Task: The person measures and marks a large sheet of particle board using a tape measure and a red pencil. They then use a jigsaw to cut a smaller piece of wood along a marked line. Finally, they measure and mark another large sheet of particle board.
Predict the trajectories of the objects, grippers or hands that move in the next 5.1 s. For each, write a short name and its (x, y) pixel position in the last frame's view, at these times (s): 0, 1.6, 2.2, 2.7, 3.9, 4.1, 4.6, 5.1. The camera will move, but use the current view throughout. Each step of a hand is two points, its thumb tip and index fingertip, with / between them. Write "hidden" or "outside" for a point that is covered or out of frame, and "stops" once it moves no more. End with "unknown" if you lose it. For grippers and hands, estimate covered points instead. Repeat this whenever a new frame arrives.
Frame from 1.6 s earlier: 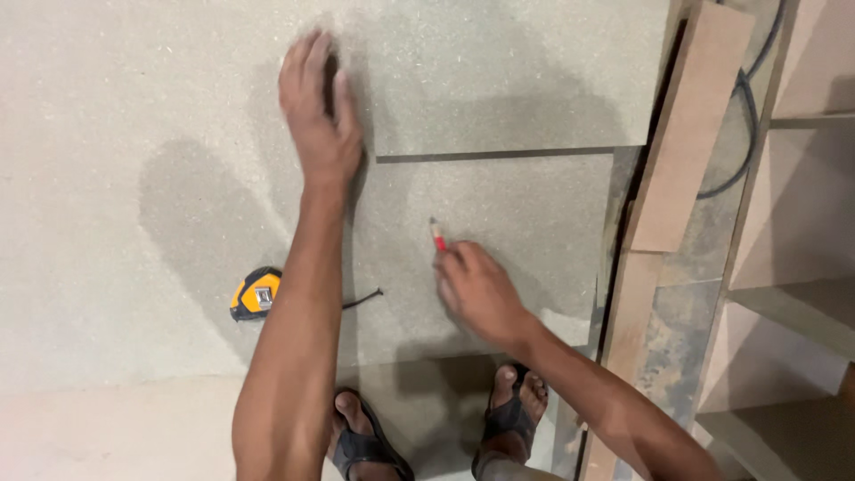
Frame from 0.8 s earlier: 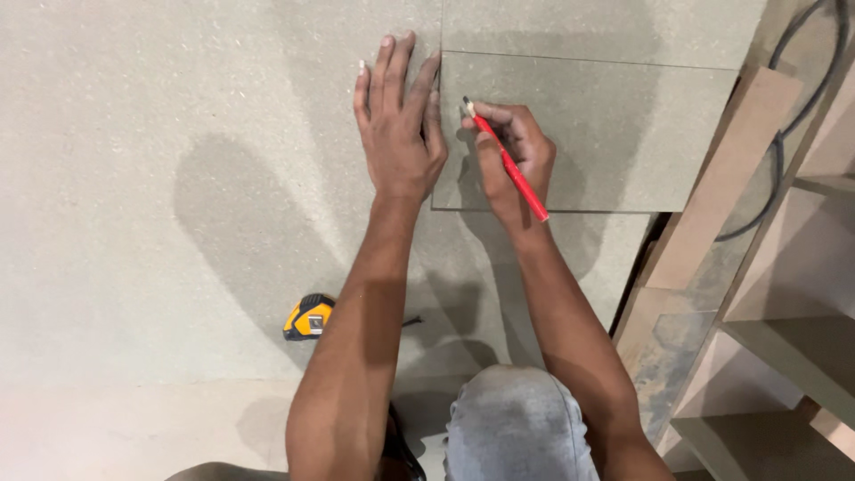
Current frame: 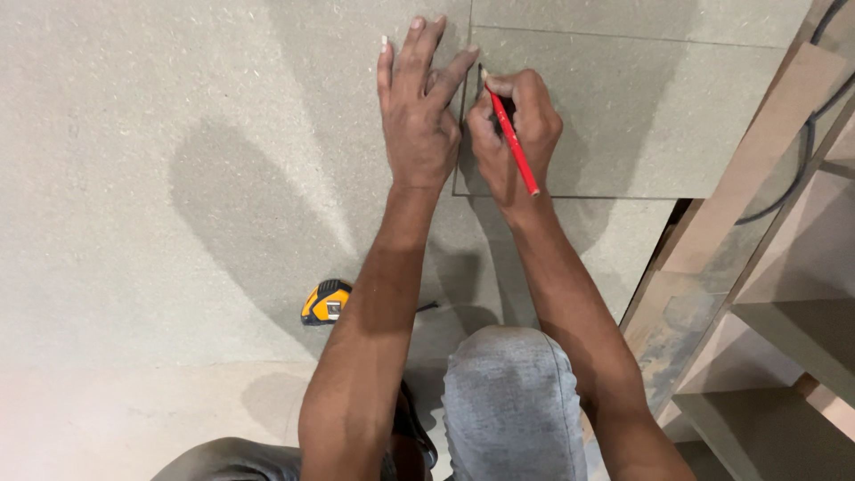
red pencil: (510, 134) (533, 7) (671, 60) (660, 56) (656, 68) (682, 96) (811, 119) (837, 179)
small grey-green particle board piece: (608, 116) (608, 116) (608, 116) (608, 116) (608, 116) (608, 116) (626, 115) (630, 143)
left hand: (440, 77)/(476, 49) (472, 90)/(472, 43) (470, 83)/(473, 37) (476, 74)/(481, 28) (475, 65)/(477, 17) (472, 66)/(477, 15) (426, 53)/(433, 10) (455, 151)/(451, 114)
right hand: (488, 94)/(498, 88) outside (615, 34)/(620, 30) (611, 39)/(613, 33) (607, 59)/(608, 55) (651, 70)/(653, 66) (817, 87)/(810, 64) outside/(830, 147)

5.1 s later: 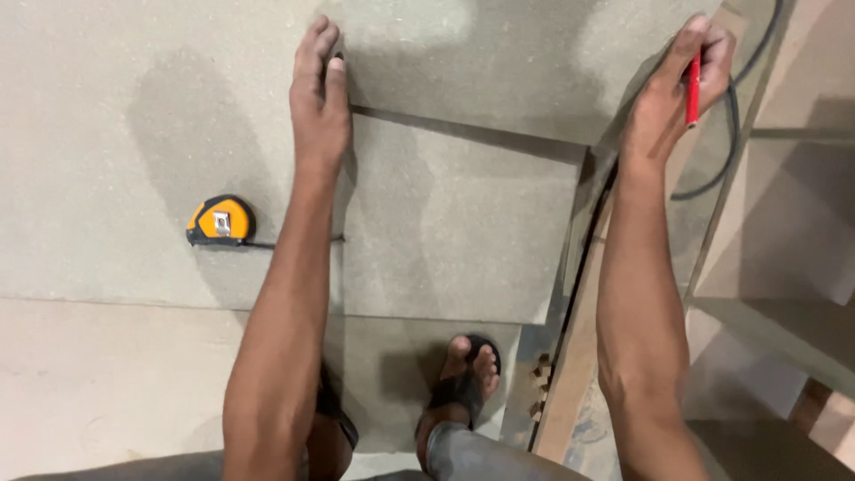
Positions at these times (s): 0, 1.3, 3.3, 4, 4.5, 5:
red pencil: (693, 87) hidden (533, 349) (550, 241) (575, 208) (577, 195)
small grey-green particle board piece: (494, 60) (554, 157) (608, 179) (550, 139) (559, 115) (562, 98)
small grey-green particle board piece: hidden hidden hidden (437, 115) (437, 96) (442, 95)
left hand: (338, 66)/(332, 32) (529, 271)/(515, 233) unknown

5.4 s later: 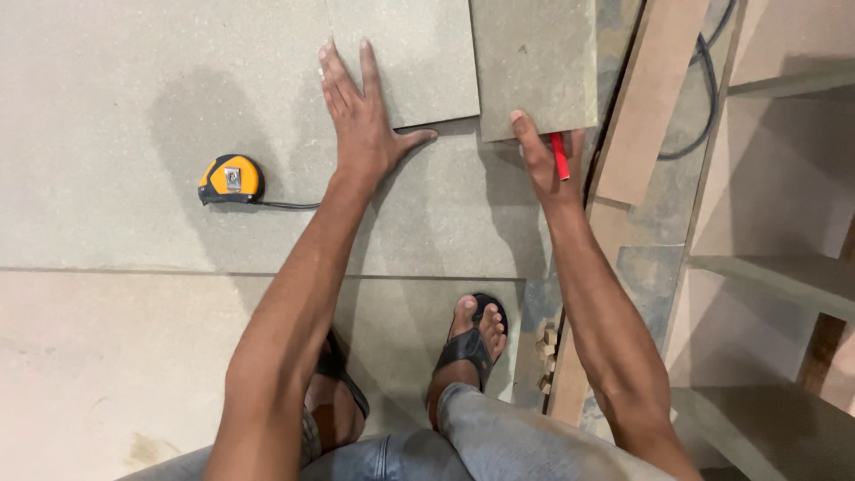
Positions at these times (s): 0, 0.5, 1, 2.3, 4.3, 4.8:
red pencil: (560, 156) (572, 152) (497, 163) (486, 88) (500, 91) (501, 90)
small grey-green particle board piece: (534, 64) (554, 59) (482, 67) (449, 89) (455, 66) (455, 56)
small grey-green particle board piece: (407, 60) (373, 53) (410, 76) (424, 84) (434, 66) (435, 56)
left hand: (433, 139)/(360, 44) (392, 117)/(353, 65) (444, 145)/(421, 123) (437, 156)/(410, 73) unknown
right hand: (516, 116)/(528, 96) (530, 103)/(544, 87) (467, 119)/(478, 141) (440, 63)/(434, 68) (442, 83)/(452, 33) (442, 82)/(453, 37)

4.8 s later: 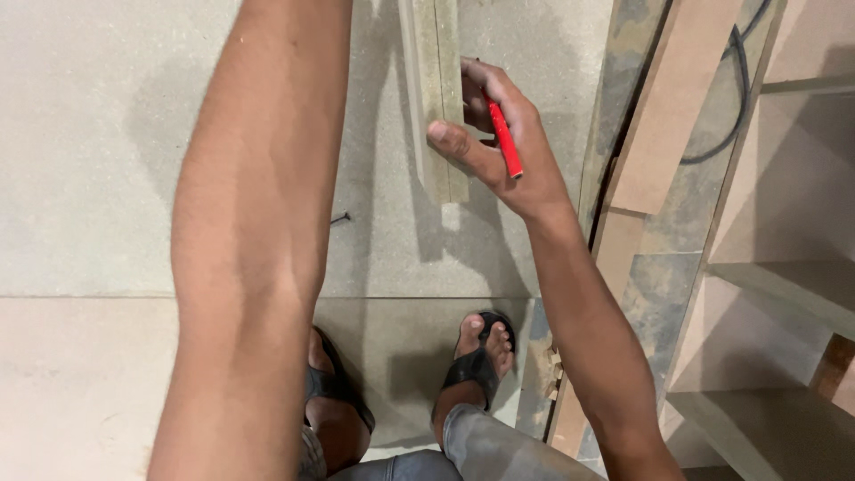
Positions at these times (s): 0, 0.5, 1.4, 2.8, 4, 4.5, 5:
red pencil: (504, 136) (506, 131) (520, 156) (527, 148) hidden hidden hidden
small grey-green particle board piece: (450, 96) (455, 105) (475, 200) (453, 205) (485, 185) (493, 209) (494, 162)
small grey-green particle board piece: (426, 96) (433, 106) (452, 187) (427, 197) (464, 174) (471, 191) (463, 162)
right hand: (433, 136)/(448, 64) (439, 125)/(450, 61) (473, 146)/(477, 144) (476, 134)/(489, 134) (505, 138)/(494, 115) unknown

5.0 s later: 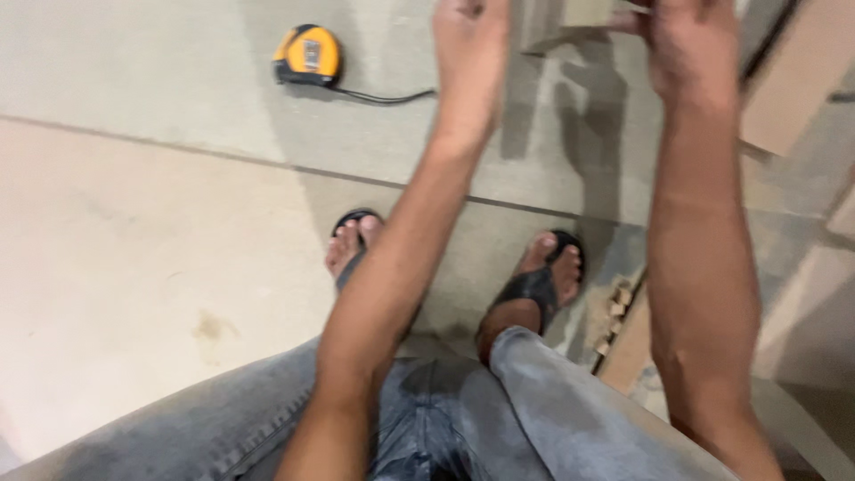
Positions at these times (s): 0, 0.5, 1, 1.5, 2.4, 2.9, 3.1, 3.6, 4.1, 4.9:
red pencil: hidden (619, 41) (588, 32) (559, 24) (559, 24) (559, 24) (559, 24) (546, 69) outside (354, 50)
yellow and black tape measure: (309, 57) (309, 57) (309, 57) (309, 57) (309, 57) (309, 57) (309, 57) (309, 57) (284, 42) (246, 69)
small grey-green particle board piece: (594, 13) outside stops
small grey-green particle board piece: (554, 20) outside stops
left hand: outside/(496, 23) outside (595, 20)/outside (641, 7)/outside outside outside outside outside (327, 62)/(253, 35) outside
right hand: outside (611, 57)/outside (742, 140)/(816, 43) (746, 60)/outside outside outside outside (558, 37)/(567, 24) outside (328, 49)/outside

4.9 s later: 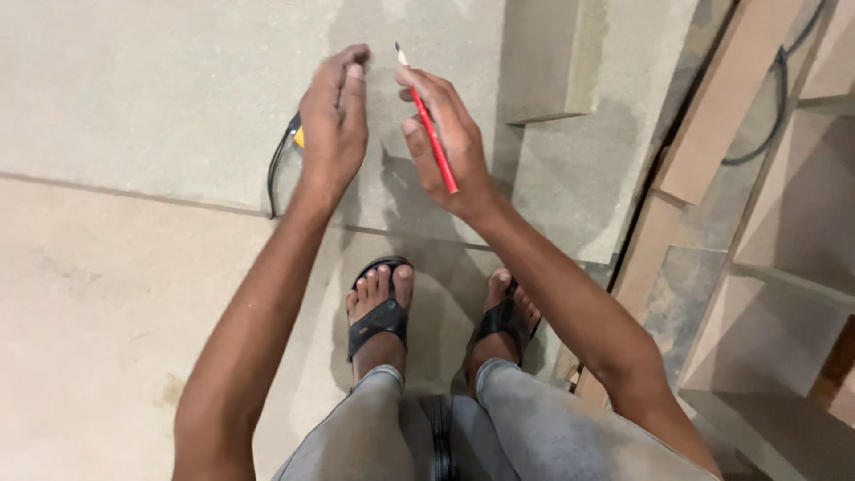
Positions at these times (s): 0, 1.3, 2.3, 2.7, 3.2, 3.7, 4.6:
red pencil: (429, 124) (439, 100) outside outside (134, 183) (60, 180) (127, 327)
yellow and black tape measure: (298, 132) (328, 86) (198, 253) (187, 330) (149, 366) (141, 370) (119, 329)
small grey-green particle board piece: (585, 56) (585, 56) outside outside (154, 220) (92, 223) outside
small grey-green particle board piece: (545, 59) (545, 59) outside (466, 42) (88, 277) (6, 274) outside
left hand: (358, 76)/(361, 52) (358, 107)/(302, 64) (227, 258)/(172, 261) (211, 330)/(158, 345) (167, 360)/(113, 391) (154, 358)/(106, 395) (137, 295)/(123, 282)
right hand: (411, 123)/(406, 71) (420, 84)/(404, 66) outside outside (126, 213)/(146, 201) (35, 206)/(52, 194) (123, 351)/(75, 340)

